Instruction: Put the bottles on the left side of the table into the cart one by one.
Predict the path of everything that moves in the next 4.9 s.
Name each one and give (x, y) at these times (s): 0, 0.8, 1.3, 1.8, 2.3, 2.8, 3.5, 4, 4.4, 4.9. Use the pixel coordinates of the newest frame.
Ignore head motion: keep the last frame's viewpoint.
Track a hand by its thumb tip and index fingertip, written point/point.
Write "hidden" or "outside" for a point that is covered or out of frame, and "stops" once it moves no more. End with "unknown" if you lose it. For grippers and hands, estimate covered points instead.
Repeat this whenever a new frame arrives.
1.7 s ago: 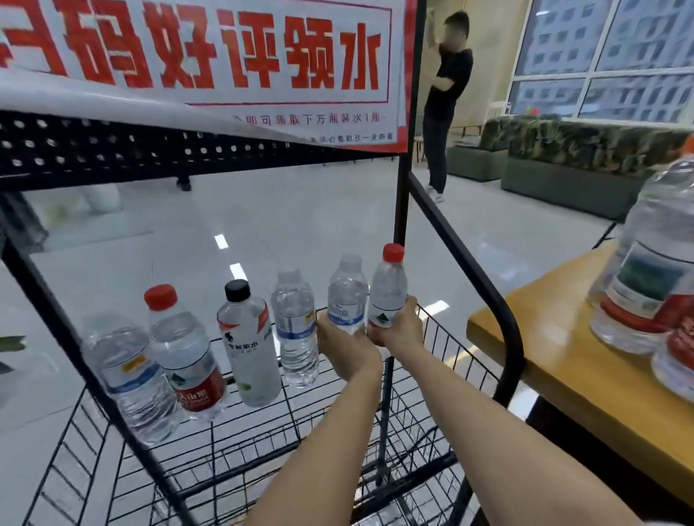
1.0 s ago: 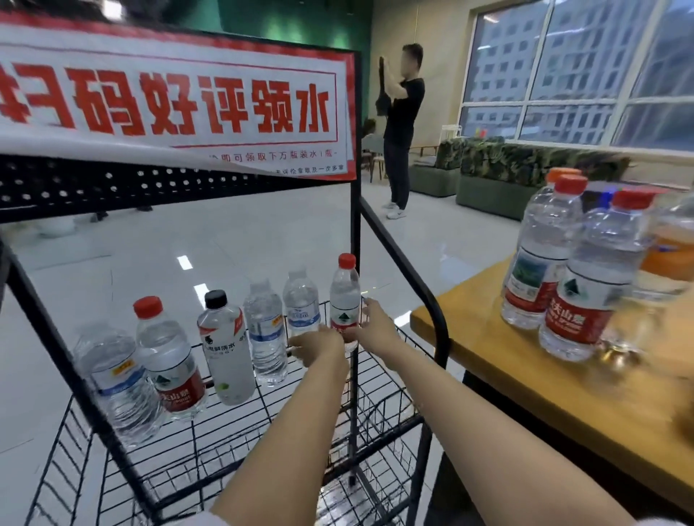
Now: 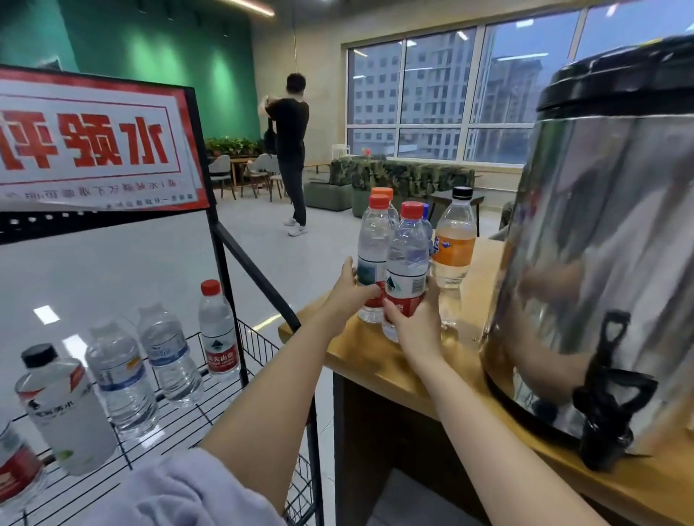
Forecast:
red-capped water bottle with landscape label: (374, 258) (271, 241) outside outside outside stops
red-capped water bottle with tree logo: (406, 271) (330, 246) (26, 402) outside outside stops
blue drink bottle: (427, 228) (427, 228) (427, 228) (427, 228) (427, 228) (427, 228) (410, 261) (408, 261) (412, 261) (409, 270)
Fanta bottle with black cap: (453, 241) (453, 241) (453, 241) (453, 241) (453, 241) (453, 241) (453, 246) (444, 254) (438, 265) (452, 266)
left hand: (385, 286)/(350, 258) (302, 271)/(262, 247) outside outside outside (193, 379)/(140, 373) (410, 291)/(389, 277) (416, 287)/(393, 277) (412, 286)/(408, 275) (427, 293)/(402, 271)
right hand: (381, 298)/(425, 269) (306, 294)/(337, 264) outside/(46, 406) outside/(7, 472) outside/(22, 444) (221, 377)/(238, 334) (433, 293)/(461, 280) (422, 292)/(450, 291) (415, 301)/(441, 294) (428, 300)/(459, 287)

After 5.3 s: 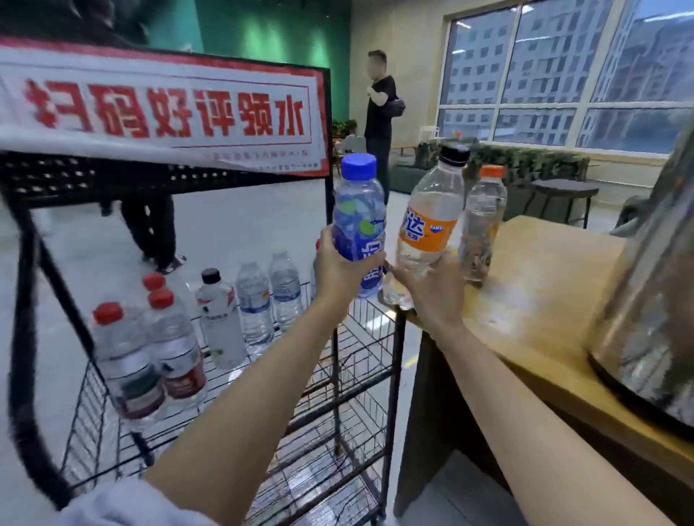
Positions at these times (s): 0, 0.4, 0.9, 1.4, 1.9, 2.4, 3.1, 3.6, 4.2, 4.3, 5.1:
blue drink bottle: (359, 226) (222, 306) (220, 333) (213, 343) stops
Fanta bottle with black cap: (427, 226) (279, 287) (262, 314) (271, 313) (323, 341) (325, 352) (150, 355) (86, 401) (78, 409) (78, 411) (91, 417)
left hand: (383, 254)/(350, 234) (259, 324)/(224, 312) (251, 349)/(215, 339) (252, 353)/(216, 372) (269, 354)/(249, 343) (316, 376)/(311, 347) (194, 385)/(155, 354) (150, 420)/(87, 400) (138, 421)/(49, 414) (140, 421)/(49, 413) (145, 423)/(70, 404)
right hand: (389, 267)/(415, 255) (260, 329)/(277, 303) (248, 352)/(259, 332) (269, 351)/(283, 324) (298, 351)/(306, 322) (339, 318)/(334, 305) (129, 361)/(151, 322) (60, 418)/(94, 357) (72, 421)/(99, 350) (74, 422)/(100, 353) (81, 427)/(105, 377)

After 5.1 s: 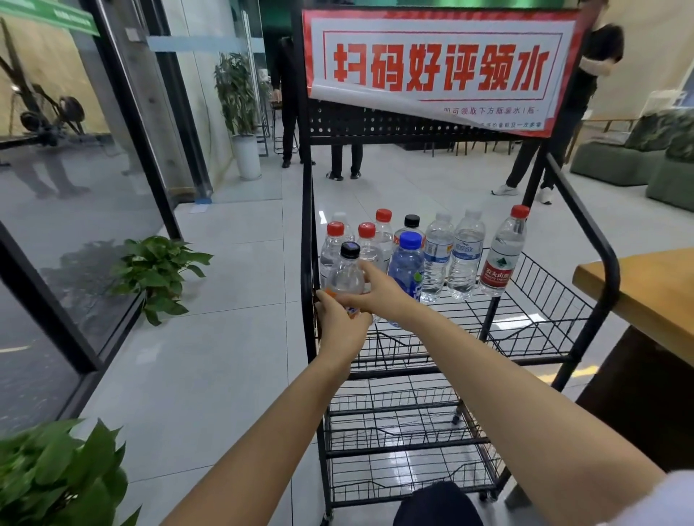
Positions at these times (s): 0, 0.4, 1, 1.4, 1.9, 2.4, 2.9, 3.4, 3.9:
left hand: (368, 313)/(322, 285) (367, 329)/(338, 295) (362, 306)/(348, 276) (363, 307)/(347, 278) (364, 309)/(346, 279) (376, 293)/(357, 260) (663, 265)/(661, 234) outside outside
right hand: (333, 299)/(345, 273) (338, 303)/(354, 268) (355, 302)/(369, 267) (347, 303)/(367, 263) (349, 303)/(367, 263) (384, 295)/(395, 257) outside outside outside

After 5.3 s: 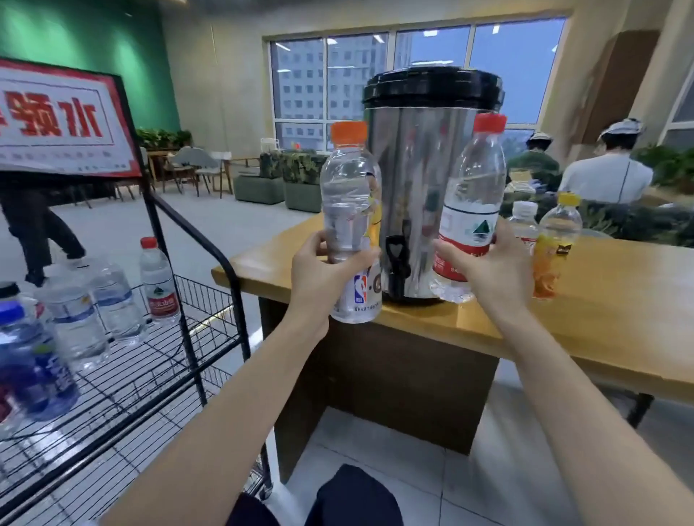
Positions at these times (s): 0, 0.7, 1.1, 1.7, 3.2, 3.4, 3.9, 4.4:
sports drink bottle with orange cap: (352, 222) (108, 272) (90, 323) (92, 336) hidden hidden hidden (89, 313)
red-capped water bottle with red and white label: (470, 209) (153, 240) (135, 296) (129, 311) hidden hidden hidden (131, 304)
white-capped drink bottle: (522, 230) (522, 230) (522, 230) (522, 230) (522, 230) (523, 243) (523, 257) (392, 253)
yellow-capped juice bottle: (554, 247) (554, 247) (554, 247) (554, 247) (554, 247) (550, 250) (557, 262) (449, 236)
left hand: (376, 253)/(352, 238) (132, 281)/(99, 275) (117, 329)/(81, 320) (113, 336)/(75, 343) (513, 250)/(487, 239) (536, 243)/(499, 232) (536, 268)/(503, 246) (421, 254)/(375, 226)
right hand: (435, 236)/(467, 220) (131, 280)/(157, 249) (117, 330)/(128, 298) (117, 339)/(128, 307) (526, 273)/(555, 255) (530, 260)/(572, 244) (534, 277)/(556, 260) (417, 262)/(438, 238)

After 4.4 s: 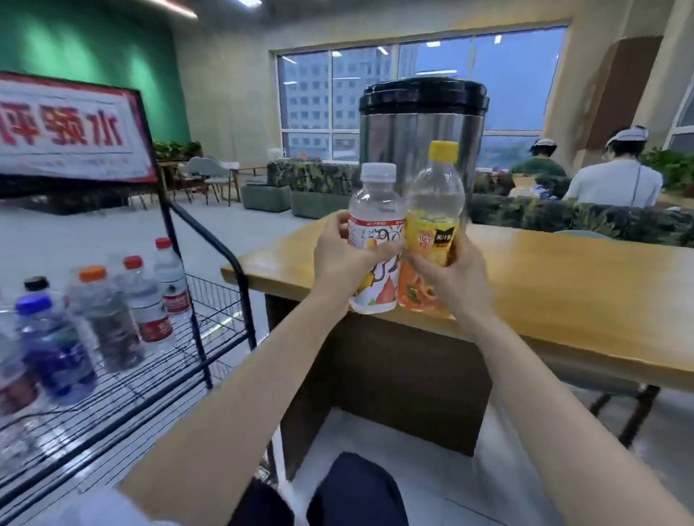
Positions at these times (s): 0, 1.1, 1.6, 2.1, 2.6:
white-capped drink bottle: (376, 239) (89, 347) (56, 367) (48, 372) (46, 367)
yellow-capped juice bottle: (432, 228) (130, 318) (103, 336) (102, 341) (100, 342)
left hand: (405, 243)/(364, 219) (118, 353)/(79, 344) (88, 372)/(46, 361) (76, 376)/(30, 360) (78, 352)/(29, 327)
right hand: (403, 251)/(423, 230) (126, 348)/(122, 323) (95, 368)/(96, 344) (96, 372)/(99, 325) (91, 373)/(98, 331)

